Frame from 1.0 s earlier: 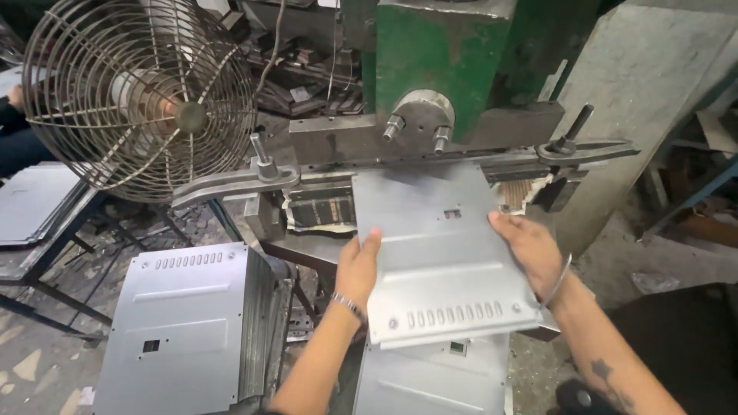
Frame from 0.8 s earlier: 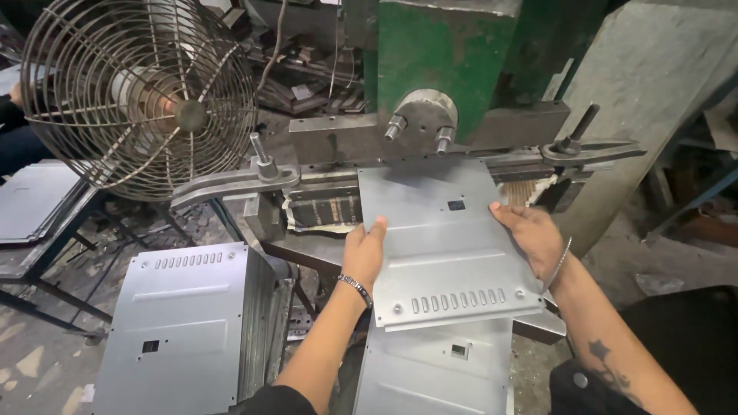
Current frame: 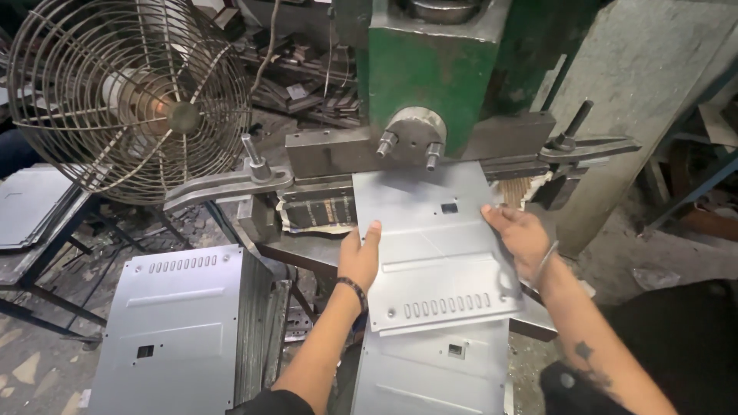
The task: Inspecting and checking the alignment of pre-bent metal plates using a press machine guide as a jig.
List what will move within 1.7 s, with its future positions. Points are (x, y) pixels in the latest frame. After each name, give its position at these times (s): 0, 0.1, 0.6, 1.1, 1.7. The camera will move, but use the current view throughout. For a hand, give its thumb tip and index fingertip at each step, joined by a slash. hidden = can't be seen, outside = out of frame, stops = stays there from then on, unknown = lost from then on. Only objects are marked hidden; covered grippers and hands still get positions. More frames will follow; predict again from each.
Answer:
grey vented metal plate with bent edge: (434, 244) (437, 246) (432, 370) (431, 362) (431, 362)
flat grey vented metal plate: (171, 334) (171, 334) (171, 334) (171, 334) (188, 360)
left hand: (375, 224)/(378, 225) (372, 225)/(373, 231) (379, 349)/(353, 327) (336, 297)/(326, 291) (130, 410)/outside
right hand: (489, 208)/(485, 213) (489, 208)/(481, 214) (481, 370)/(540, 352) (500, 365)/(536, 367) (503, 353)/(522, 346)

